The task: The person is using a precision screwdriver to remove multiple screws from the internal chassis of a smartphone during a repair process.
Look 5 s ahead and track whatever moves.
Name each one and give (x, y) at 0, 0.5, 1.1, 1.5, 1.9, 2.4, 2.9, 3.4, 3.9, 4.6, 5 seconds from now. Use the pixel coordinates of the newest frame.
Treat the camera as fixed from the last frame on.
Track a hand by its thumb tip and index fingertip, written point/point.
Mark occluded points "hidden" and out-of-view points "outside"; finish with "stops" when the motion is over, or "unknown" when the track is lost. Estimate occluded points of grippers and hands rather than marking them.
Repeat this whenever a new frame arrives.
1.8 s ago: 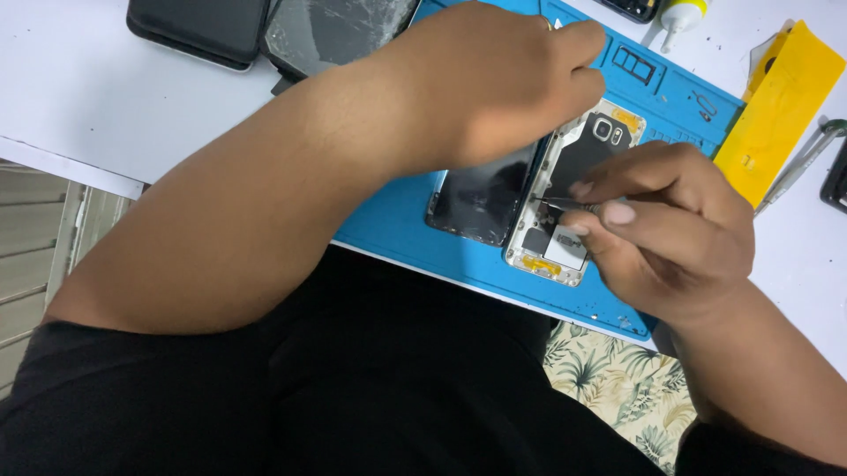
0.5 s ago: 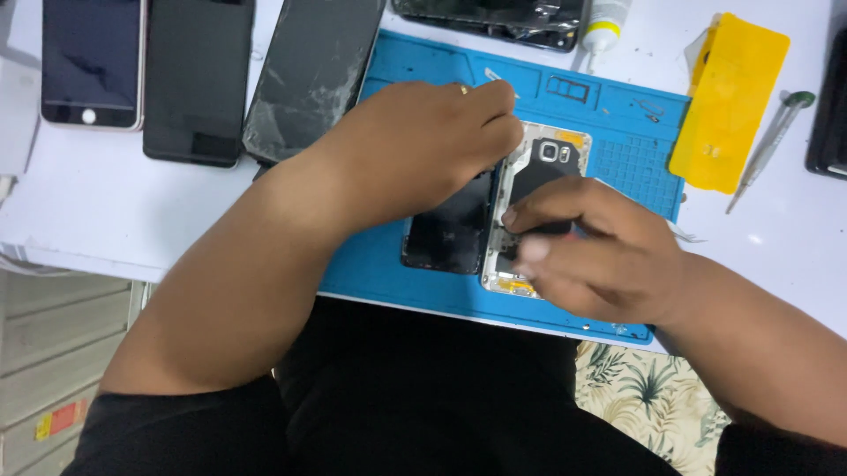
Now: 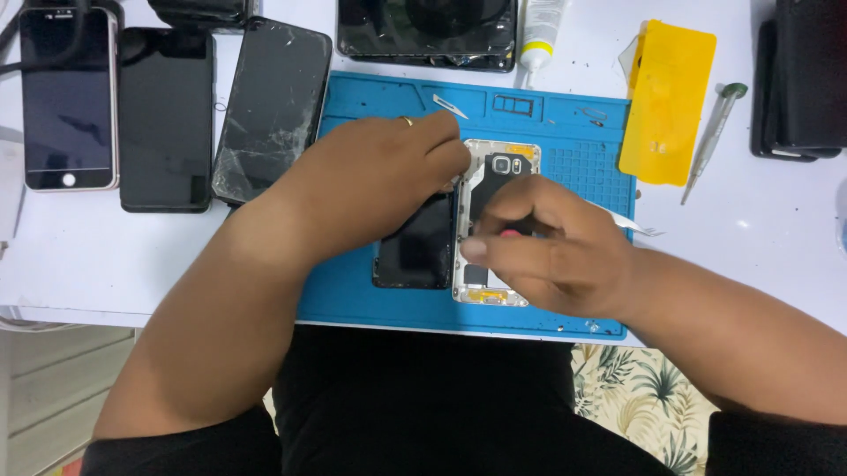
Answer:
precision screwdriver with red cap: (500, 237) (499, 241) (497, 247) (500, 225) (574, 170) (575, 167) (503, 255) (495, 256) (489, 261) (485, 273) (495, 262)
left hand: (429, 177)/(442, 173) (447, 172)/(457, 162) (413, 194)/(422, 170) (440, 213)/(448, 198) (447, 235)/(468, 230) (433, 231)/(463, 225) (439, 227)/(462, 210) (432, 224)/(457, 206) (432, 225)/(455, 204) (420, 226)/(447, 212) (418, 227)/(449, 211)
right hand: (482, 243)/(469, 247) (490, 258)/(472, 231) (507, 251)/(485, 224) (509, 233)/(508, 188) (563, 179)/(623, 108) (568, 172)/(634, 97) (508, 261)/(514, 222) (504, 257)/(503, 218) (500, 262)/(492, 229) (464, 289)/(459, 287) (484, 283)/(468, 278)

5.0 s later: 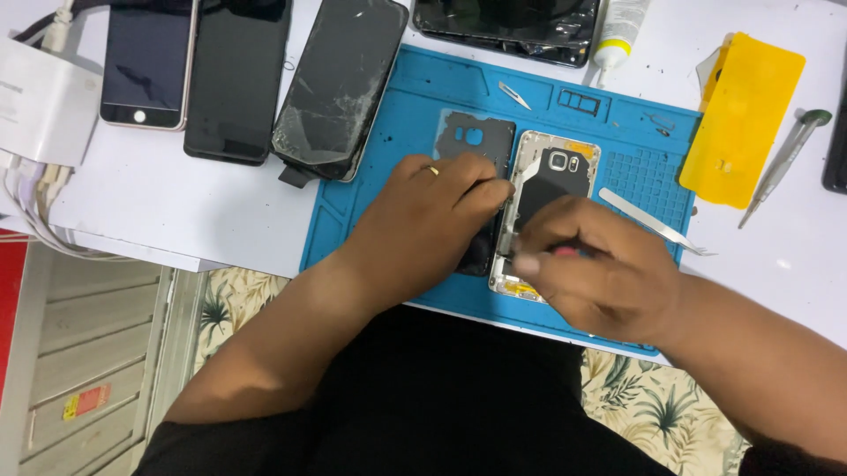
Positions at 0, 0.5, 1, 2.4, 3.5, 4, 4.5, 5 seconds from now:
precision screwdriver with red cap: (547, 251) (517, 271) (538, 274) (546, 251) (630, 184) (626, 198) (519, 294) (516, 308)
left hand: (463, 210)/(498, 198) (463, 209)/(501, 196) (466, 211)/(500, 198) (475, 218)/(507, 198) (496, 254)/(510, 257) (485, 224)/(508, 214) (486, 212)/(504, 204) (484, 208)/(502, 202)
right hand: (529, 272)/(518, 263) (527, 290)/(519, 269) (522, 289)/(517, 285) (550, 265)/(557, 217) (610, 197)/(705, 120) (612, 211)/(631, 140) (520, 292)/(503, 266) (517, 281)/(508, 273)

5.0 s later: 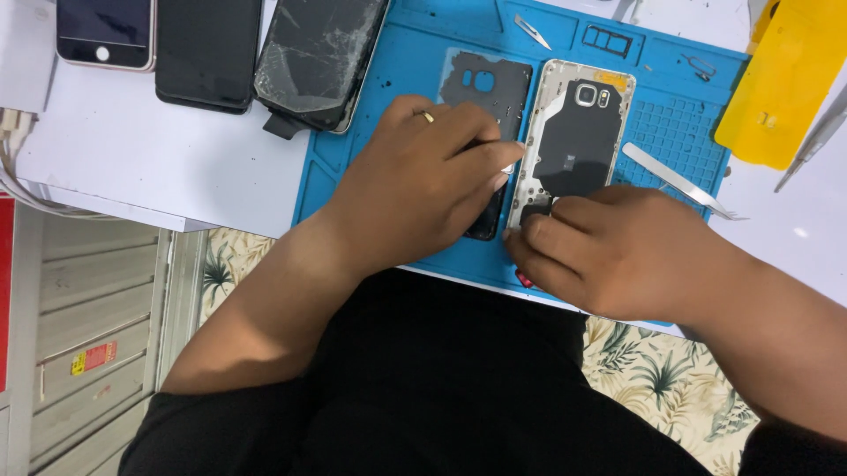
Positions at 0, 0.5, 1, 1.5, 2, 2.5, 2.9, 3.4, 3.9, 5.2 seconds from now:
precision screwdriver with red cap: (525, 275) (548, 252) (772, 132) (720, 132) (634, 164) (606, 170) (587, 196) (661, 171) (685, 157) (691, 159)
opened white smartphone chassis: (570, 157) (581, 132) stops
left hand: (495, 164)/(516, 156) (497, 164)/(520, 153) (573, 135)/(636, 107) (576, 44)/(590, 35) (507, 86)/(535, 84) (503, 103)/(514, 118) (513, 117)/(526, 124) (493, 124)/(501, 148) (525, 150)/(505, 160) (517, 131)/(488, 153)
right hand: (528, 246)/(518, 236) (545, 245)/(526, 227) (755, 114)/(729, 98) (785, 126)/(788, 72) (614, 205)/(690, 73) (604, 203)/(652, 94) (569, 212)/(591, 201) (629, 172)/(614, 171) (705, 146)/(687, 145) (695, 157)/(688, 140)

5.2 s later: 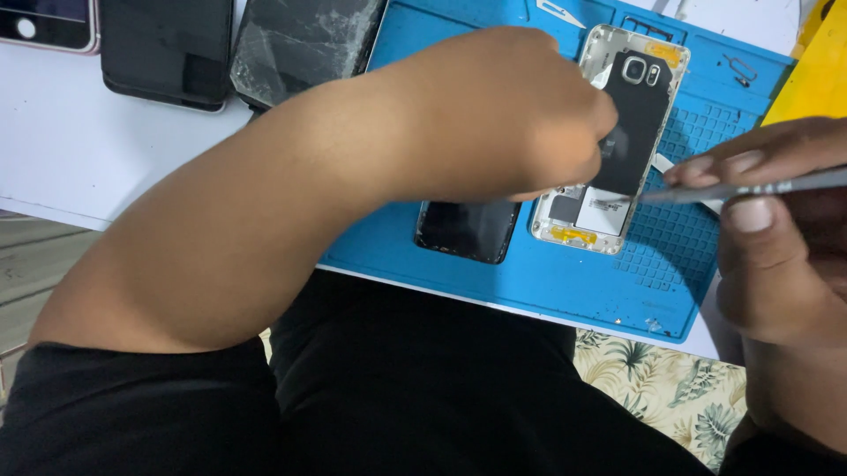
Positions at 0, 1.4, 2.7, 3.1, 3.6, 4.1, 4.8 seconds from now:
precision screwdriver with red cap: (741, 190) (600, 249) (598, 262) (606, 264) (606, 250) (612, 263) (693, 231)
left hand: (537, 138)/(506, 165) (541, 142)/(512, 162) (551, 157)/(512, 165) (546, 150)/(511, 164) (552, 151)/(512, 163) (521, 151)/(507, 169) (498, 157)/(486, 178)
right hand: (747, 189)/(738, 168) (596, 261)/(616, 256) (579, 290)/(601, 281) (596, 300)/(605, 240) (615, 264)/(627, 253) (584, 278)/(617, 285) (656, 245)/(809, 181)

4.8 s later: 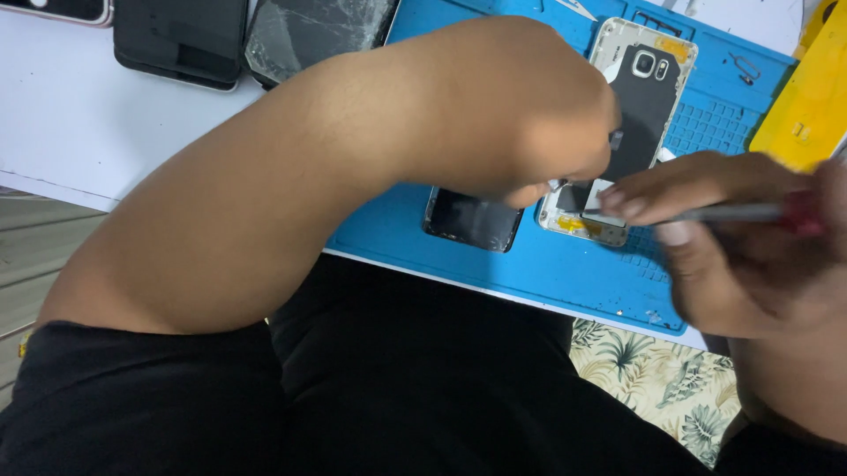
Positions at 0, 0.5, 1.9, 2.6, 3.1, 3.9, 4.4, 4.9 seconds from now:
precision screwdriver with red cap: (708, 213) (743, 192) (644, 218) (646, 215) (641, 223) (727, 208) (717, 211) (665, 221)
left hand: (510, 144)/(500, 164) (507, 155)/(505, 180) (510, 169)/(492, 175) (510, 170)/(491, 176) (507, 172)/(497, 175) (528, 161)/(508, 173) (520, 185)/(501, 185) (516, 159)/(497, 170)
right hand: (666, 231)/(833, 154) (724, 187)/(695, 180) (633, 238)/(703, 183) (636, 234)/(703, 188) (636, 241)/(694, 200) (692, 216)/(680, 186) (685, 228)/(804, 161) (650, 241)/(739, 190)

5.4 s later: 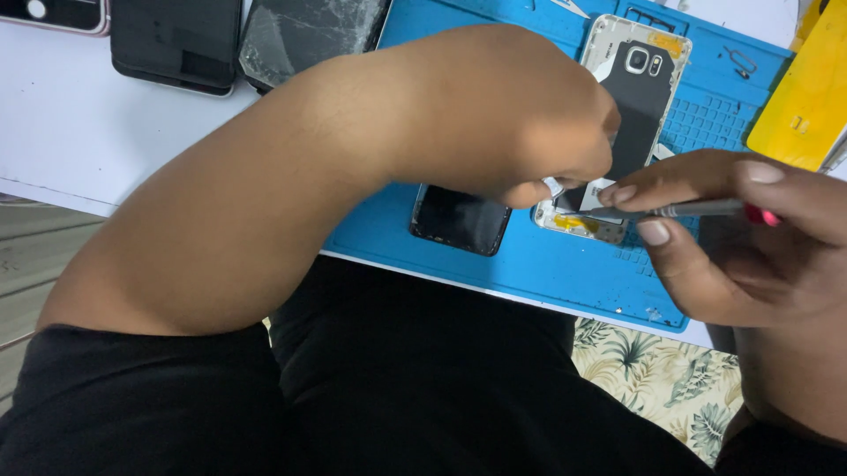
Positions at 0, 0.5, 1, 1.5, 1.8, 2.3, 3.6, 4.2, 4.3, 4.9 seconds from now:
precision screwdriver with red cap: (671, 210) (645, 221) (649, 221) (638, 227) (630, 227) (635, 232) (610, 243) (625, 254) (625, 259) (619, 256)
left hand: (525, 171)/(521, 170) (552, 151)/(564, 159) (561, 130)/(608, 113) (585, 112)/(624, 97) (577, 99)/(624, 79) (580, 89)/(619, 72) (558, 103)/(571, 104) (557, 120)/(547, 129) (561, 117)/(549, 129) (561, 125)/(565, 131)
right hand: (652, 226)/(737, 179) (632, 239)/(690, 182) (634, 240)/(693, 185) (624, 252)/(673, 214) (613, 245)/(650, 220) (618, 247)/(661, 224) (585, 263)/(614, 264) (630, 269)/(636, 270) (588, 278)/(616, 283) (624, 287)/(652, 250)

